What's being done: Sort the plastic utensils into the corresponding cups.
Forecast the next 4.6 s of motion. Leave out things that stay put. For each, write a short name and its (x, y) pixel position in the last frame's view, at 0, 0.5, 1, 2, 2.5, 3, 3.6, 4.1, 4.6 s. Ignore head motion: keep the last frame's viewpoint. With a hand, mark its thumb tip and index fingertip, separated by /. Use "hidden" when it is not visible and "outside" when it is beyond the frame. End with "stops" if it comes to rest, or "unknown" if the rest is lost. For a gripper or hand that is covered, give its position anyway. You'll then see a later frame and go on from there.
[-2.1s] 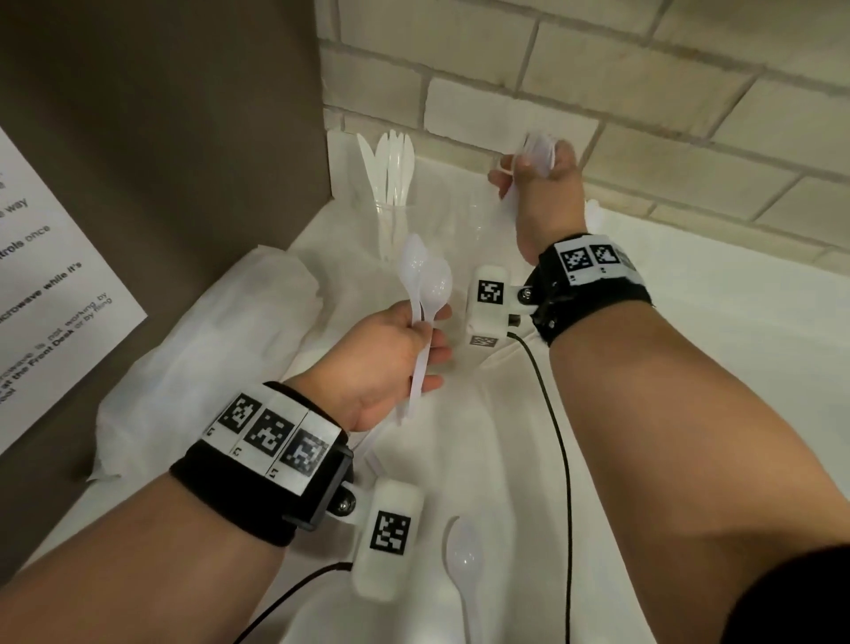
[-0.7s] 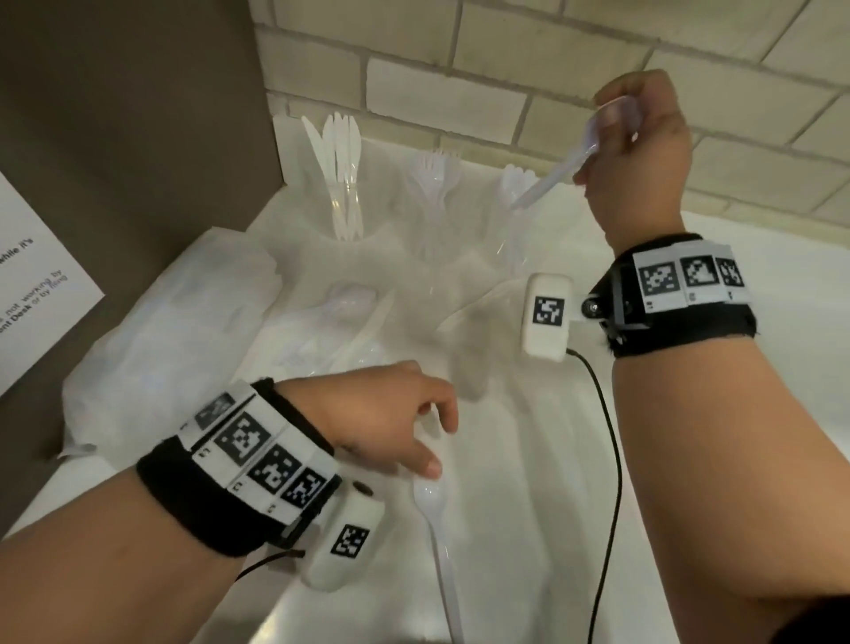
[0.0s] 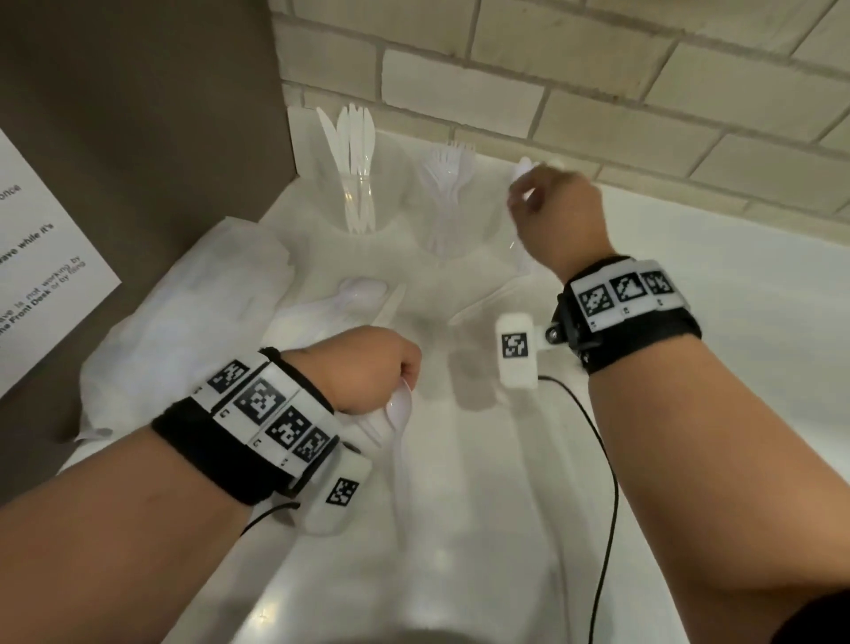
single white plastic spoon: (400, 445) (378, 409) (375, 419) hidden hidden hidden hidden hidden hidden
single white plastic knife: (485, 300) (459, 388) hidden hidden hidden hidden hidden hidden hidden
small bunch of mixed plastic utensils: (348, 312) (342, 345) (349, 356) (349, 335) (346, 320) (350, 326) (390, 244) (349, 212) (351, 221)
left hand: (389, 373)/(412, 385) (307, 333)/(320, 295) (302, 388)/(319, 295) (320, 360)/(355, 349) (318, 358)/(333, 323) (335, 353)/(347, 312) (303, 266)/(325, 293) (316, 266)/(374, 284) (297, 234)/(367, 266)
right hand: (524, 186)/(518, 187) (467, 345)/(463, 346) (362, 441)/(405, 328) (330, 375)/(388, 347) (388, 338)/(399, 312) (392, 334)/(392, 328) (376, 257)/(389, 241) (327, 241)/(338, 222) (328, 234)/(333, 234)

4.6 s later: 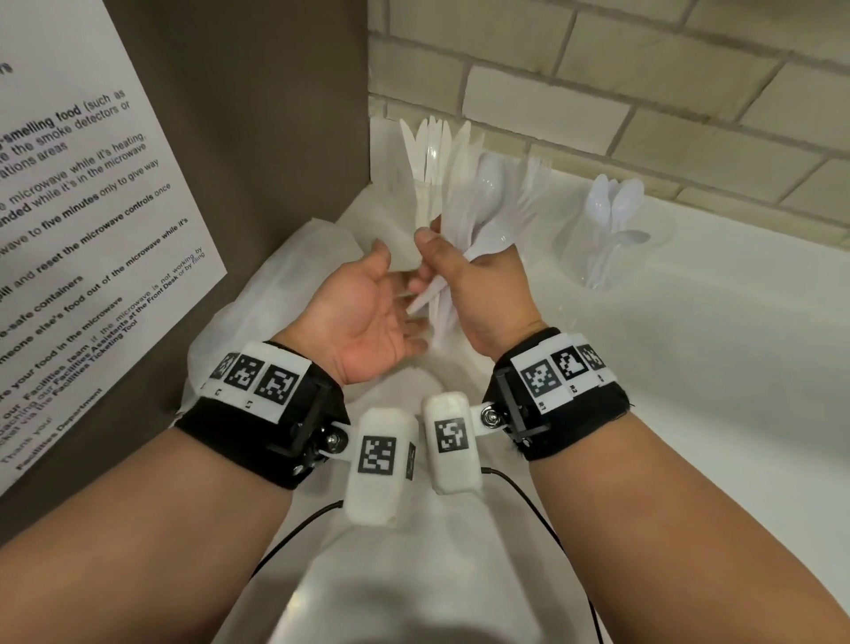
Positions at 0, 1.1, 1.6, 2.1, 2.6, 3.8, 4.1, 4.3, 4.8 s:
small bunch of mixed plastic utensils: (465, 232) (408, 249) (350, 239) (386, 267) (388, 255) (381, 272) (383, 266) (388, 263) (384, 270)
few white plastic knives: hidden hidden hidden hidden (399, 236) (449, 206) (526, 59) (493, 76) (429, 161)
left hand: (387, 239)/(447, 273) (441, 286)/(444, 263) (386, 235)/(386, 258) (424, 285)/(427, 260) (414, 275)/(388, 251) (413, 286)/(402, 279) (405, 277)/(403, 275) (409, 271)/(406, 252) (404, 275)/(411, 271)
right hand: (418, 241)/(424, 241) (391, 323)/(402, 330) (405, 255)/(435, 266) (409, 246)/(425, 221) (375, 228)/(399, 222) (468, 175)/(463, 169) (546, 52)/(542, 39) (496, 85)/(493, 65) (466, 155)/(465, 137)

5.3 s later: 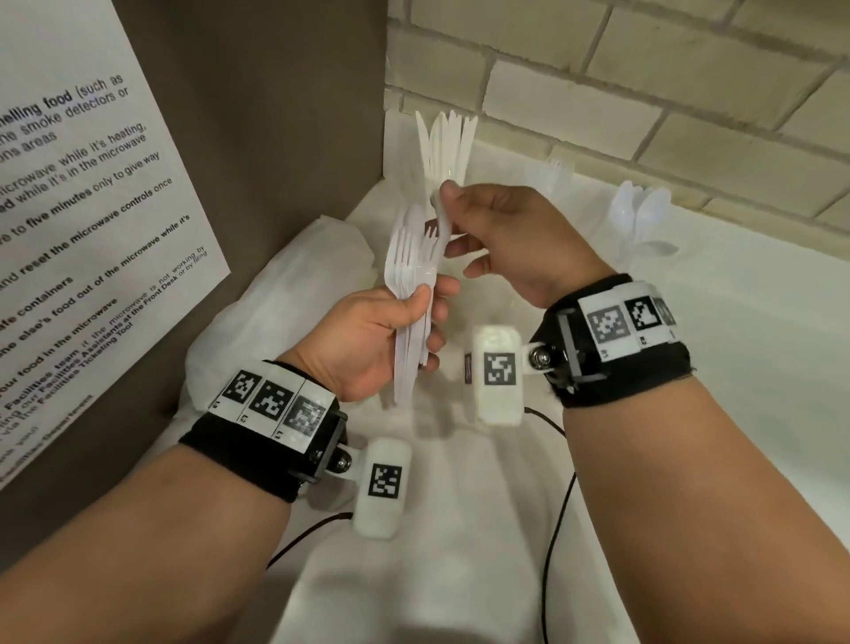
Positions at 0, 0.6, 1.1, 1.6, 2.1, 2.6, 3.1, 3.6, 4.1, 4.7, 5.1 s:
small bunch of mixed plastic utensils: (414, 299) (427, 308) (418, 304) (416, 279) (420, 267) (415, 276) hidden hidden hidden hidden hidden
few white plastic forks: hidden hidden (505, 202) (531, 201) (481, 228) (481, 244) (532, 239) (625, 128) (541, 212) stops
stack of white plastic spoons: hidden hidden hidden hidden hidden hidden (413, 272) (467, 307) (457, 305) (496, 322) (704, 204)
left hand: (431, 292)/(459, 290) (451, 301)/(472, 301) (440, 297)/(458, 300) (435, 282)/(446, 289) (433, 282)/(431, 280) (436, 282)/(423, 274) (425, 272)/(436, 285) (473, 313)/(484, 326) (461, 312)/(474, 325) (498, 333)/(501, 355) (476, 323)/(453, 299)
right hand: (441, 189)/(430, 211) (457, 217)/(451, 221) (482, 179)/(501, 128) (502, 168)/(505, 172) (410, 230)/(453, 198) (414, 233)/(454, 235) (530, 202)/(542, 184) (622, 79)/(653, 64) (593, 119)/(606, 121) (482, 283)/(488, 266) (702, 160)/(734, 139)

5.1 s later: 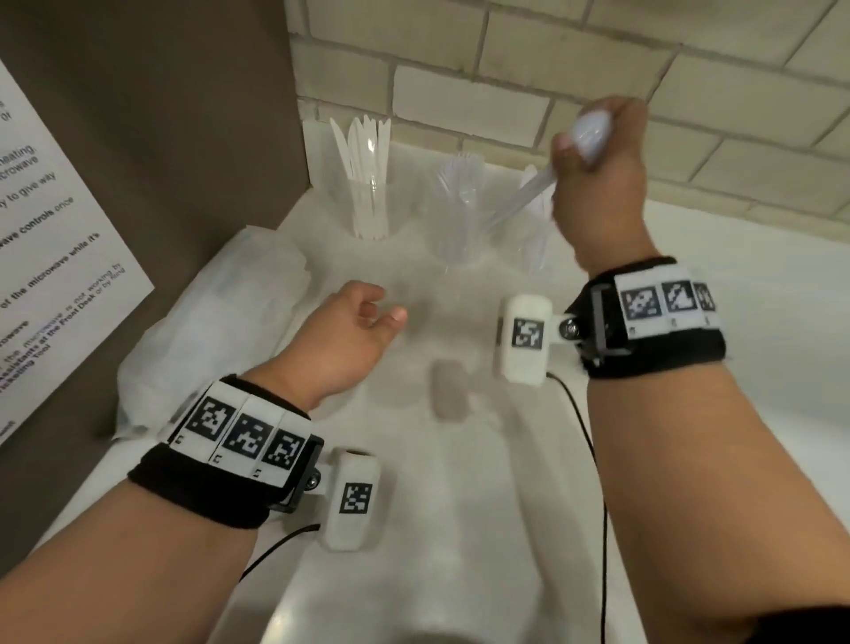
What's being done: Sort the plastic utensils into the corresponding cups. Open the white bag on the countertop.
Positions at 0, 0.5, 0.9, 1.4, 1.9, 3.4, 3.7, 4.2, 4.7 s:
white zip bag: (212, 325) (217, 306) (263, 305) (347, 304) (361, 321) (346, 334) (362, 334) (384, 326) (373, 325)
stack of white plastic spoons: (551, 170) (538, 218) (538, 218) (538, 218) (538, 218) hidden hidden hidden hidden
left hand: (402, 306)/(382, 288) (288, 334)/(276, 259) (269, 332)/(292, 271) (341, 273)/(304, 258) (348, 273)/(320, 229) (327, 249)/(294, 206) (290, 234)/(277, 205) (334, 234)/(339, 224) (246, 205)/(251, 190)
right hand: (569, 138)/(589, 117) (549, 189)/(562, 181) (503, 194)/(526, 155) (386, 250)/(384, 281) (381, 291)/(381, 286) (303, 236)/(298, 226) (375, 231)/(368, 236) (381, 232)/(378, 236) (512, 317)/(511, 321)

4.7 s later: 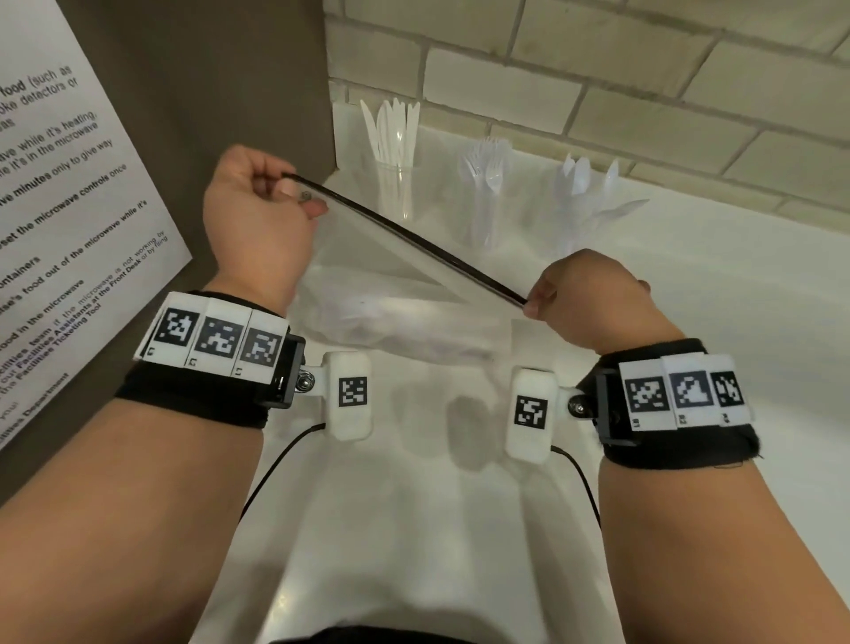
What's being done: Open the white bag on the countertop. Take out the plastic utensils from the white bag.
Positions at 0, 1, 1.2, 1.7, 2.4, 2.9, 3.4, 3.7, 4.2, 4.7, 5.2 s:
white zip bag: (405, 299) (406, 262) (416, 261) (408, 296) (401, 305) (411, 309) (409, 305) (418, 281) (408, 303) (416, 311) (413, 337)
large bunch of mixed plastic utensils: hidden hidden hidden hidden hidden hidden hidden hidden hidden (421, 307) (413, 328)
left hand: (283, 180)/(290, 164) (401, 228)/(402, 230) (358, 200)/(379, 194) (345, 250)/(373, 240) (352, 240)/(385, 243) (347, 243)/(359, 234) (332, 256)/(385, 258) (386, 308)/(380, 219) (315, 264)/(364, 248) (371, 269)/(373, 262) (404, 357)/(400, 318)
right hand: (536, 302)/(534, 306) (423, 220)/(409, 232) (491, 217)/(460, 228) (460, 252)/(423, 254) (432, 296)/(437, 234) (483, 271)/(460, 242) (467, 277)/(440, 234) (458, 246)/(431, 215) (467, 290)/(453, 263) (475, 307)/(454, 284) (425, 360)/(439, 312)

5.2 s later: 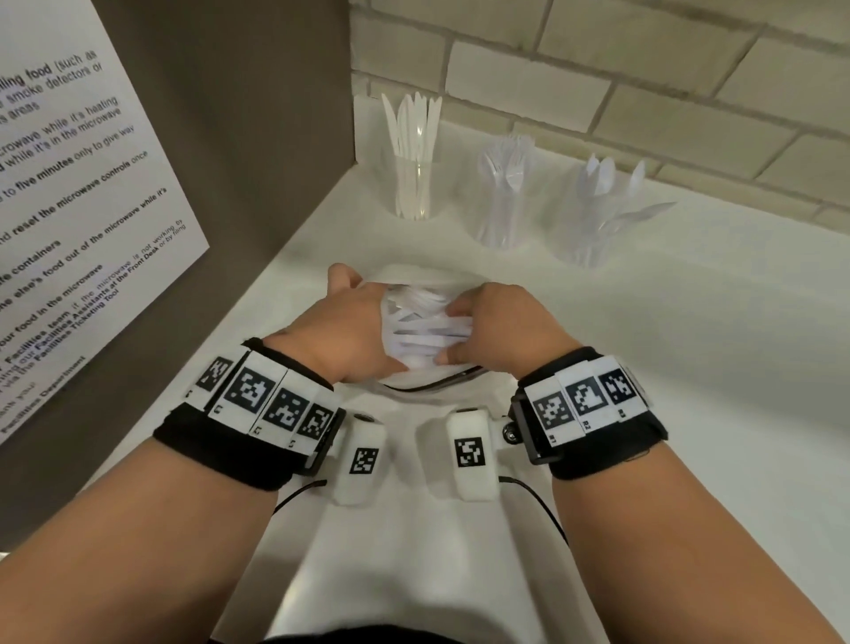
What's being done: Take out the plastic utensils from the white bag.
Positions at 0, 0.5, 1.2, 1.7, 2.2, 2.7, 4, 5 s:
white zip bag: (425, 335) (422, 330) (427, 324) (421, 326) (412, 339) stops
large bunch of mixed plastic utensils: (425, 325) (418, 324) (412, 307) (415, 312) (421, 302) (421, 293) (431, 284) (474, 132)
left hand: (416, 354)/(413, 315) (401, 372)/(391, 291) (377, 324)/(390, 264) (354, 311)/(378, 259) (358, 295)/(376, 256) (342, 289)/(374, 247) (328, 290)/(361, 254) (374, 222)/(432, 241)
right hand: (436, 359)/(452, 310) (430, 365)/(443, 310) (419, 341)/(447, 305) (433, 342)/(436, 317) (428, 342)/(432, 322) (423, 332)/(434, 319) (429, 315)/(440, 286) (429, 141)/(441, 115)

